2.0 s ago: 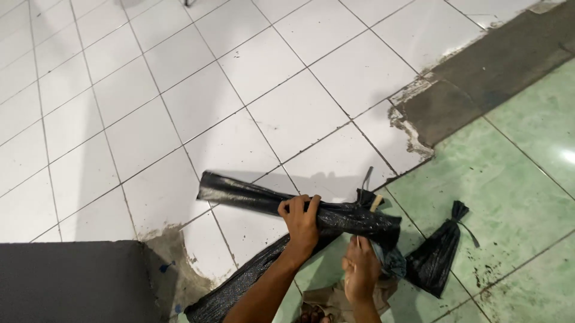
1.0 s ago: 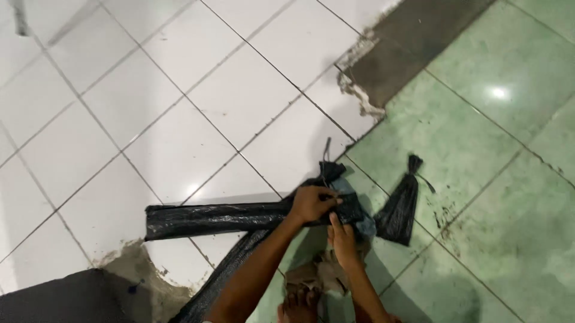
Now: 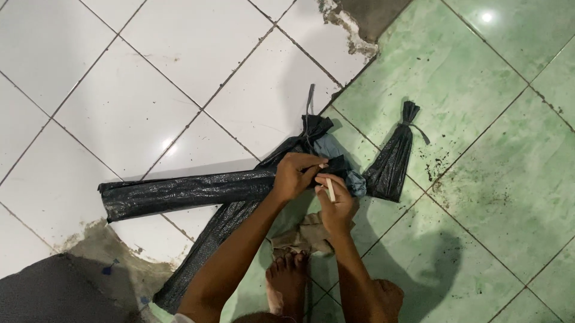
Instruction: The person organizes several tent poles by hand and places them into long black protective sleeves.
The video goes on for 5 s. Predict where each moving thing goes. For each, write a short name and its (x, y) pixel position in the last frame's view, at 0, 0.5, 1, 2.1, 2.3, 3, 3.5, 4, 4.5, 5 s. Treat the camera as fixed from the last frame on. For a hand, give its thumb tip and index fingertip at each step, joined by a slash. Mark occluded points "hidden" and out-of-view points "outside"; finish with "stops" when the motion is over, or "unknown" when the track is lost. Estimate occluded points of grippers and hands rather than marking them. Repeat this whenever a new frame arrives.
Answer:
long black sleeve with cream tie: (223, 188) (224, 192) (221, 196) (213, 197) (211, 201) (211, 201) (209, 199) (210, 198) (210, 201) (209, 205)
right hand: (323, 186)/(321, 179) (330, 180)/(341, 173) (334, 179)/(338, 173) (338, 177)/(334, 173) (333, 181)/(329, 175) (328, 179)/(328, 172) (331, 173)/(330, 165) (328, 169)/(330, 166) (327, 172)/(330, 168) (327, 176)/(326, 172)

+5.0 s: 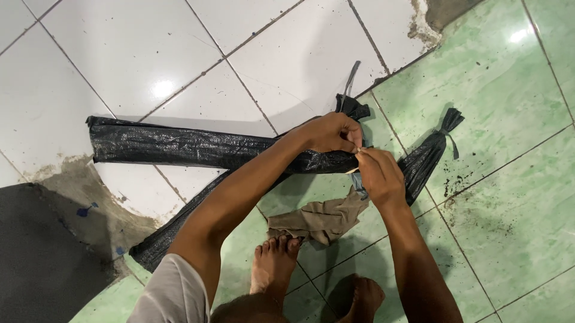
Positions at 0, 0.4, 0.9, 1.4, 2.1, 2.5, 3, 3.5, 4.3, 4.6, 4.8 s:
long black sleeve with cream tie: (226, 151) (223, 148) (220, 148) (223, 139) (220, 141) (226, 141) (228, 143) (229, 139) (237, 141) (245, 140) (235, 137)
left hand: (356, 151)/(357, 146) (356, 145)/(356, 141) (355, 152)/(360, 149) (357, 150)/(350, 141) (350, 146)/(357, 135) (359, 143)/(350, 149) (356, 148)/(352, 148) (348, 128)/(342, 121) (339, 130)/(335, 121) (233, 157)/(236, 102) (222, 152)/(211, 123)
right hand: (360, 155)/(363, 151) (361, 157)/(363, 151) (368, 152)/(368, 148) (365, 154)/(366, 145) (357, 159)/(357, 151) (354, 156)/(358, 151) (352, 159)/(357, 159) (342, 170)/(344, 169) (332, 170)/(342, 180) (319, 180)/(329, 169) (320, 154)/(328, 139)

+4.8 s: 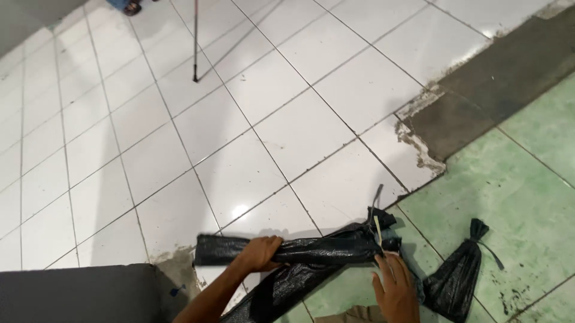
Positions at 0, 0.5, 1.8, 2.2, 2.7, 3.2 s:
long black sleeve with cream tie: (298, 250) (302, 266) (270, 272) (183, 316) (193, 290) (193, 290)
long black sleeve with gray tie: (287, 283) (307, 277) (274, 288) (197, 320) (202, 296) (202, 296)
small black tied pouch: (456, 276) (449, 247) (401, 248) (273, 277) (213, 310) (213, 310)
blue-gray fabric bag: (406, 265) (406, 265) (381, 252) (257, 287) (221, 299) (221, 299)
crumpled brown cloth: (352, 317) (352, 317) (352, 317) (352, 317) (352, 317) (368, 281)
left hand: (287, 268)/(280, 243) (300, 298)/(282, 250) outside/(260, 315) outside outside (346, 311)/(350, 300)
right hand: (374, 275)/(380, 260) (425, 258)/(457, 257) (378, 267)/(398, 256) (263, 306)/(269, 292) outside outside

